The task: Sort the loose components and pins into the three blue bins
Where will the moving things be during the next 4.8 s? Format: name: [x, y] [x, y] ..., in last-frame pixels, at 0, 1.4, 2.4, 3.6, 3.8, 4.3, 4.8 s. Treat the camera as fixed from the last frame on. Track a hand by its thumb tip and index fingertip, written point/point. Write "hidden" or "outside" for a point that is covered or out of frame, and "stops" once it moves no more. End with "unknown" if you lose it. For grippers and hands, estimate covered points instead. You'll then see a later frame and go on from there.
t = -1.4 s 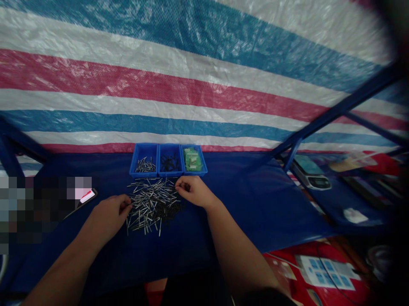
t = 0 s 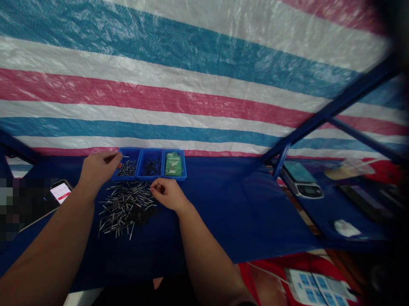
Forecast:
small black component: hidden hidden [155, 218] [147, 170] hidden hidden hidden
left hand: [122, 156]/[120, 156] [114, 224]/[114, 218] [113, 220]/[116, 210] [108, 199]/[110, 194] [108, 190]/[106, 186] [108, 190]/[104, 186] [112, 198]/[112, 196]
right hand: [153, 191]/[151, 191] [152, 192]/[151, 192] [156, 222]/[155, 222] [147, 175]/[147, 171] [154, 171]/[153, 169] [148, 183]/[147, 182] [148, 185]/[146, 184]

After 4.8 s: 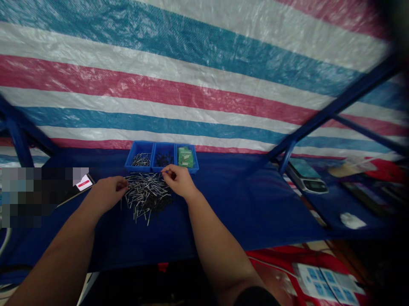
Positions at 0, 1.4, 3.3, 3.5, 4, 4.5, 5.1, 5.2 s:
left hand: [128, 187]/[127, 186] [135, 157]/[135, 154] [121, 191]/[122, 185] [124, 190]/[124, 186] [132, 168]/[125, 164] [128, 180]/[118, 179] [123, 195]/[119, 186] [120, 195]/[115, 186]

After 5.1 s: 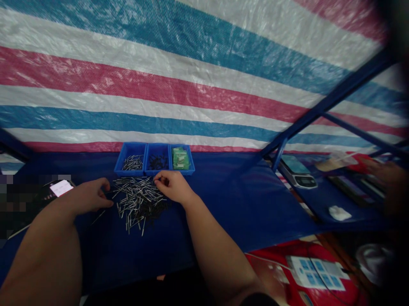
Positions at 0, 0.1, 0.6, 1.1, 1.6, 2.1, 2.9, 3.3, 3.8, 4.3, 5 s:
silver metal pin: [99, 216] [99, 216] [107, 217] [126, 167] hidden hidden hidden hidden hidden hidden hidden
silver metal pin: hidden hidden hidden hidden hidden hidden [112, 194] [124, 165] hidden hidden hidden
left hand: [113, 203]/[108, 193] [109, 203]/[104, 193] [100, 220]/[101, 216] [124, 168]/[122, 162] [115, 198]/[114, 192] [125, 169]/[119, 163] [108, 197]/[105, 196] [123, 166]/[119, 162] [113, 192]/[116, 188] [110, 199]/[108, 198] [117, 189]/[116, 184]

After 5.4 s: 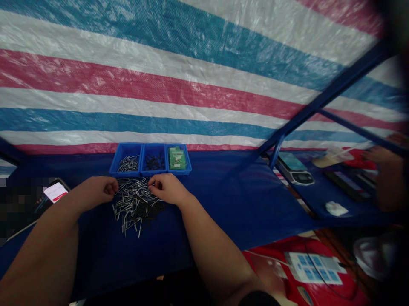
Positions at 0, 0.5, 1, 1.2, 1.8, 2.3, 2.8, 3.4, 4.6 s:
left hand: [112, 195]/[116, 193] [119, 195]/[118, 194] [119, 173]/[116, 169] [120, 174]/[116, 172] [111, 192]/[111, 192] [119, 171]/[116, 169] [121, 191]/[118, 191] [120, 189]/[118, 190] [115, 189]/[116, 184]

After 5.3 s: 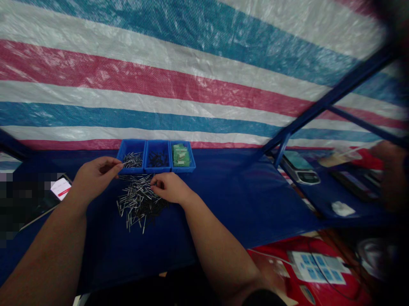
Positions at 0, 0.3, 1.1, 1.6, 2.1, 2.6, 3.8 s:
silver metal pin: hidden hidden [124, 183] [121, 160] hidden hidden hidden
left hand: [124, 166]/[121, 165] [117, 170]/[115, 167] [118, 185]/[118, 184] [117, 165]/[111, 159] [117, 178]/[113, 175] [118, 184]/[116, 183] [122, 184]/[121, 183]

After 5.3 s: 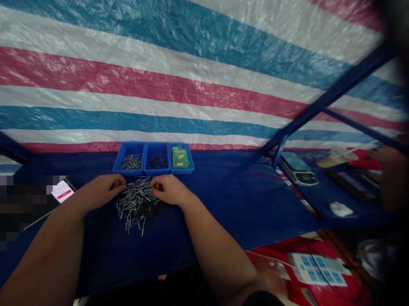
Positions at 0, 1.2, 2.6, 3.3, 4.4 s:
left hand: [126, 186]/[124, 188] [121, 186]/[122, 184] [125, 185]/[127, 182] [123, 187]/[124, 188] [127, 179]/[125, 177]

